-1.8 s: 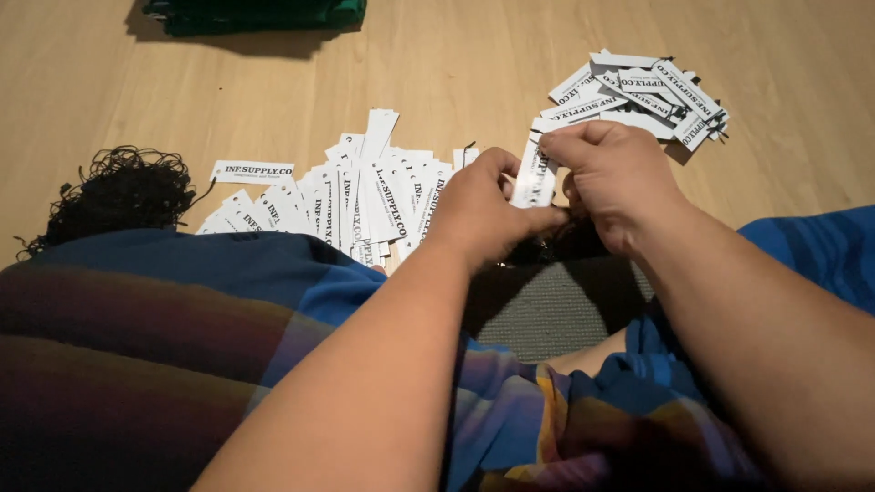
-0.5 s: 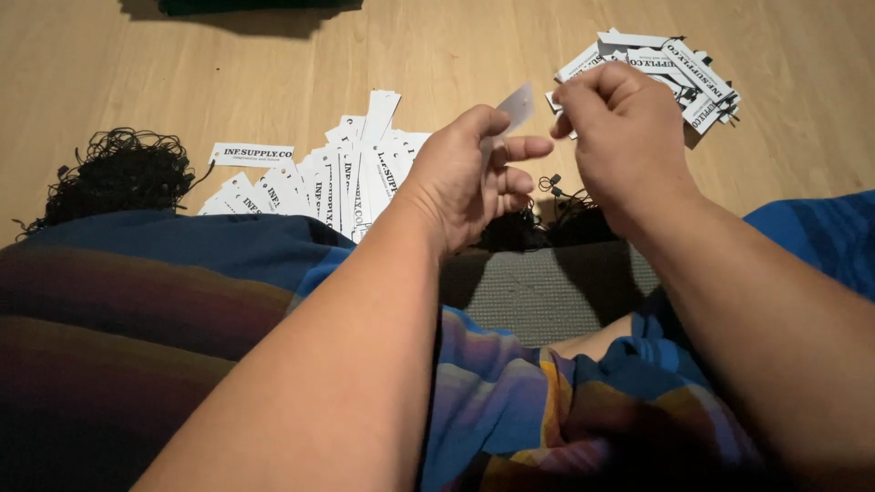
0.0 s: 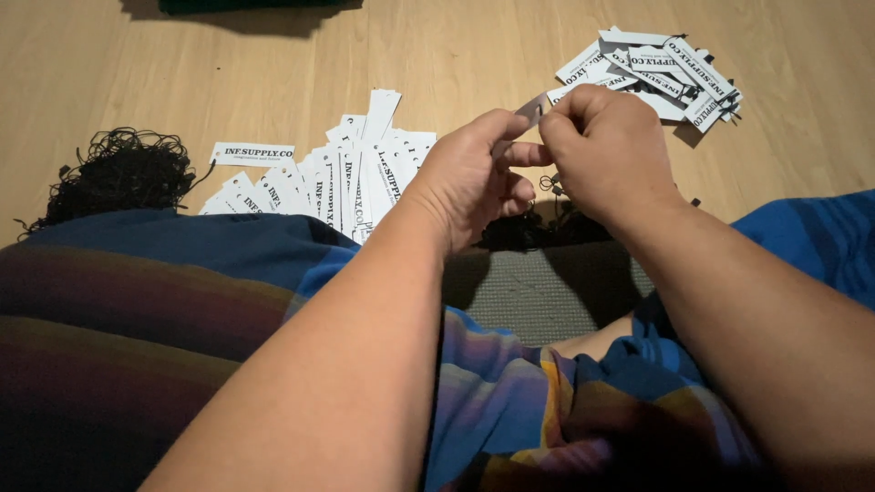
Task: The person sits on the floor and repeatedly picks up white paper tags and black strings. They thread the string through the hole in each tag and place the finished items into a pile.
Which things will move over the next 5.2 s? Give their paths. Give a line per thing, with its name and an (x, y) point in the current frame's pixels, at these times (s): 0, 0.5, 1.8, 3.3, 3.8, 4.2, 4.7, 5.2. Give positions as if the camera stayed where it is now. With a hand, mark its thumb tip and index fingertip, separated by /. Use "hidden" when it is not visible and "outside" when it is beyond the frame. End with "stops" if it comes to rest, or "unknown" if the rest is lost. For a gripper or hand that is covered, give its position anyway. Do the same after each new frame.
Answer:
white paper tag: (526, 115) (534, 122) (528, 159) (503, 165) (506, 159) (517, 170) (509, 157) (516, 177)
black string with fastener: (539, 112) (544, 110) (527, 172) (519, 120) (519, 110) (526, 112) (521, 106) (516, 117)
left hand: (519, 123)/(534, 129) (538, 150)/(543, 117) (524, 161)/(515, 161) (501, 123)/(513, 127) (501, 111)/(511, 119) (540, 112)/(549, 140) (517, 128)/(531, 125) (537, 112)/(543, 145)
right hand: (556, 125)/(550, 145) (558, 128)/(542, 136) (536, 173)/(528, 157) (541, 136)/(539, 144) (537, 131)/(542, 134) (532, 118)/(536, 128) (545, 113)/(539, 113) (534, 133)/(520, 133)

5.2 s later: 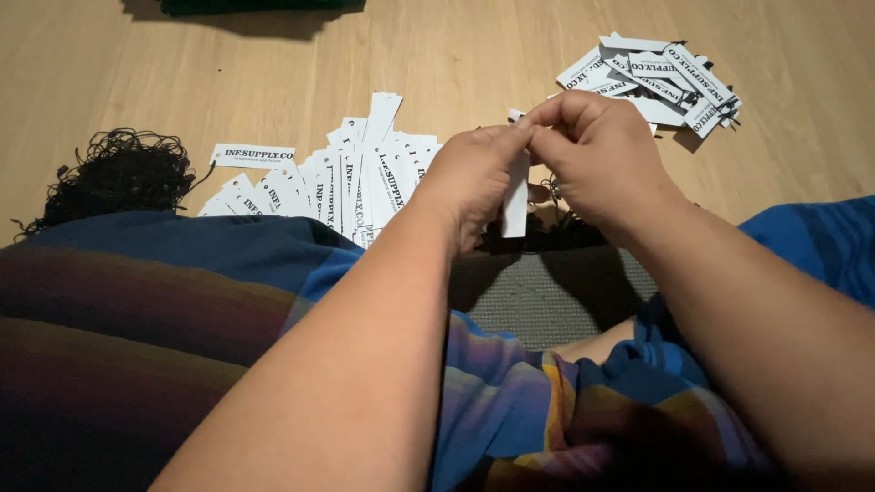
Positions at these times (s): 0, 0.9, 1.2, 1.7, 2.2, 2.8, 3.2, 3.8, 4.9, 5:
white paper tag: (517, 180) (513, 166) (505, 181) (503, 171) (502, 171) (517, 145) (508, 159) (492, 180) (630, 83) (646, 75)
black string with fastener: (517, 120) (519, 114) (513, 118) (515, 124) (508, 120) (536, 110) (518, 110) (513, 133) hidden hidden
left hand: (538, 116)/(544, 148) (509, 133)/(531, 137) (528, 117)/(545, 131) (503, 110)/(506, 129) (505, 136)/(522, 135) (519, 89)/(530, 119) (503, 123)/(524, 119) (507, 115)/(508, 148) (424, 198)/(390, 182) (437, 216)/(388, 190)
right hand: (535, 136)/(521, 137) (541, 118)/(546, 123) (521, 127)/(520, 132) (531, 132)/(525, 142) (522, 135)/(522, 139) (544, 123)/(542, 137) (539, 125)/(533, 131) (533, 134)/(534, 148) (555, 160)/(579, 148) (544, 217)/(546, 204)

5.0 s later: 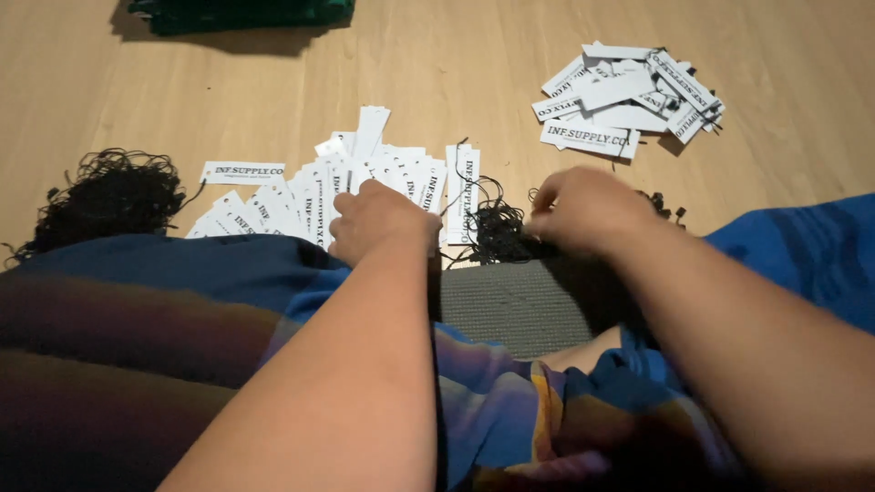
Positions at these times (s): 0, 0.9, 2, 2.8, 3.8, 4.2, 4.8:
white paper tag: hidden hidden (467, 154) (494, 158) (491, 153) (486, 151) (512, 142)
black string with fastener: hidden (515, 143) (524, 106) (519, 143) (518, 131) (515, 130) (522, 155)
left hand: (427, 228)/(378, 204) (383, 214)/(387, 214) (458, 168)/(457, 169) (480, 103)/(527, 143) (489, 99)/(523, 128) (483, 95)/(518, 129) (518, 120)/(527, 147)
right hand: (533, 225)/(535, 212) (530, 144)/(524, 149) (543, 119)/(536, 131) (534, 123)/(538, 130) (541, 146)/(542, 148) (539, 142)/(542, 145) (540, 117)/(537, 126)

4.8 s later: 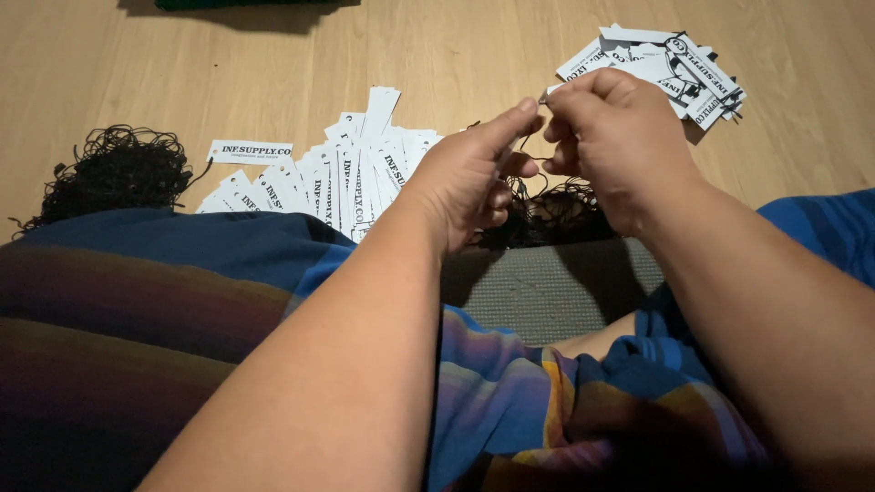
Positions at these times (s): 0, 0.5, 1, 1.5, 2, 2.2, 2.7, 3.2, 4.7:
white paper tag: (526, 123) (515, 144) (472, 144) (502, 168) (494, 151) (501, 156) (526, 167) (508, 156) (508, 158)
black string with fastener: (536, 137) (525, 129) (504, 113) (528, 137) (502, 108) (513, 107) stops
left hand: (534, 99)/(541, 129) (535, 158)/(528, 129) (486, 156)/(462, 167) (516, 137)/(504, 187) (480, 114)/(500, 126) (492, 110)/(509, 131) (546, 105)/(554, 137) (517, 136)/(531, 123) (511, 116)/(532, 139)
right hand: (556, 98)/(553, 107) (536, 137)/(529, 137) (567, 53)/(565, 57) (539, 148)/(539, 145) (524, 136)/(523, 153) (544, 117)/(531, 124) (528, 119)/(528, 113) (544, 119)/(539, 123) (533, 120)/(535, 124)

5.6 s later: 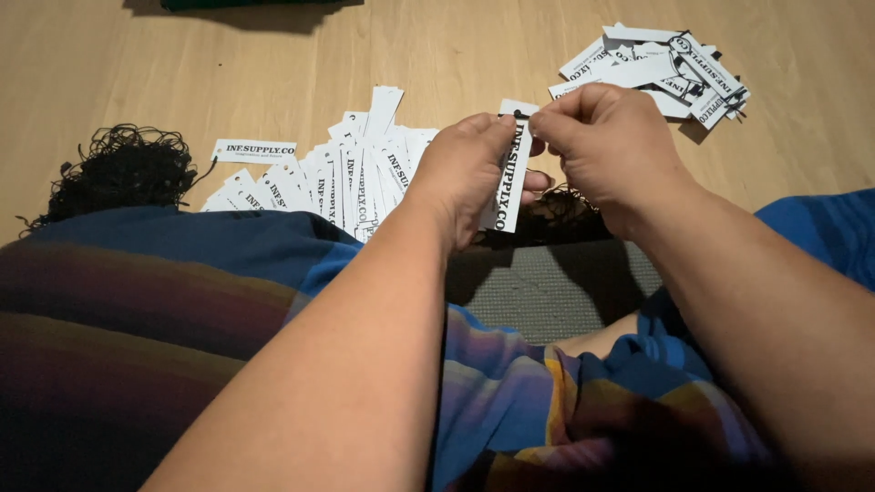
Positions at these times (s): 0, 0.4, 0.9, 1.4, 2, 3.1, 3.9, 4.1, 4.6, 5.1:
white paper tag: (511, 165) (527, 161) (504, 174) (491, 173) (492, 176) (480, 151) (676, 43) stops
black string with fastener: (520, 115) (525, 113) (509, 122) (500, 124) (498, 131) (467, 93) hidden hidden hidden hidden
white paper tag: hidden hidden hidden hidden hidden hidden hidden (422, 138) (485, 100) (526, 115)
black string with fastener: hidden hidden hidden hidden hidden hidden hidden (521, 169) (531, 157) (559, 155)
left hand: (513, 117)/(527, 137) (514, 99)/(536, 132) (495, 109)/(519, 130) (485, 99)/(513, 134) (495, 101)/(513, 123) (474, 96)/(491, 108) (413, 190)/(407, 186) (414, 183)/(414, 183) (505, 120)/(506, 119) (544, 134)/(523, 151)
right hand: (536, 122)/(540, 133) (531, 111)/(540, 127) (526, 126)/(524, 138) (533, 119)/(531, 126) (510, 153)/(516, 169) (481, 198)/(501, 223) (553, 186)/(561, 193) (535, 169)/(548, 176) (535, 131)/(530, 144) (554, 122)/(551, 141)

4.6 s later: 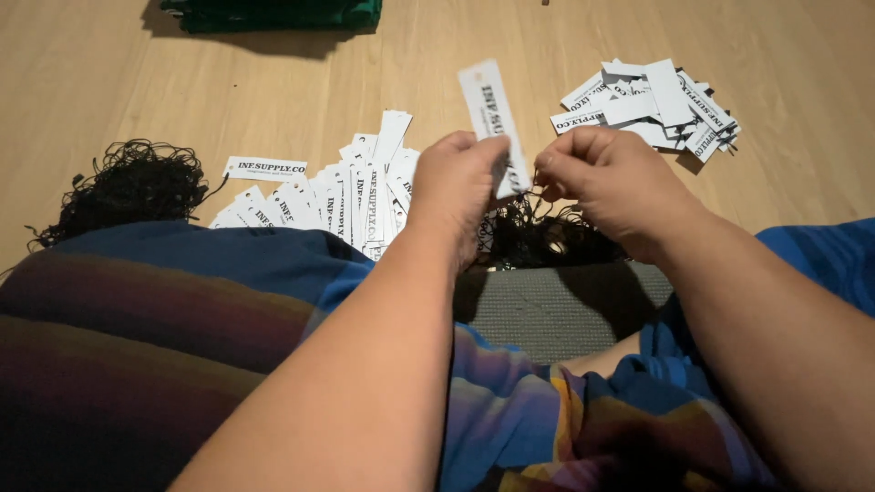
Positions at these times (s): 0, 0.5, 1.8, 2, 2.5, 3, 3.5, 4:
white paper tag: (494, 128) (532, 144) (399, 136) (502, 179) (512, 182) stops
black string with fastener: (536, 183) (562, 182) hidden hidden hidden hidden (553, 180) (547, 177)
left hand: (512, 148)/(512, 147) (549, 162)/(528, 177) (400, 151)/(399, 179) (509, 196)/(495, 203) (518, 196)/(500, 208) (509, 208)/(520, 167) (532, 158)/(524, 182) (550, 141)/(533, 189)
right hand: (541, 159)/(535, 171) (558, 151)/(555, 169) (584, 165)/(602, 182) (684, 78)/(681, 93) (582, 139)/(587, 122) (551, 185)/(550, 186) (557, 176)/(550, 166) (537, 156)/(542, 156)

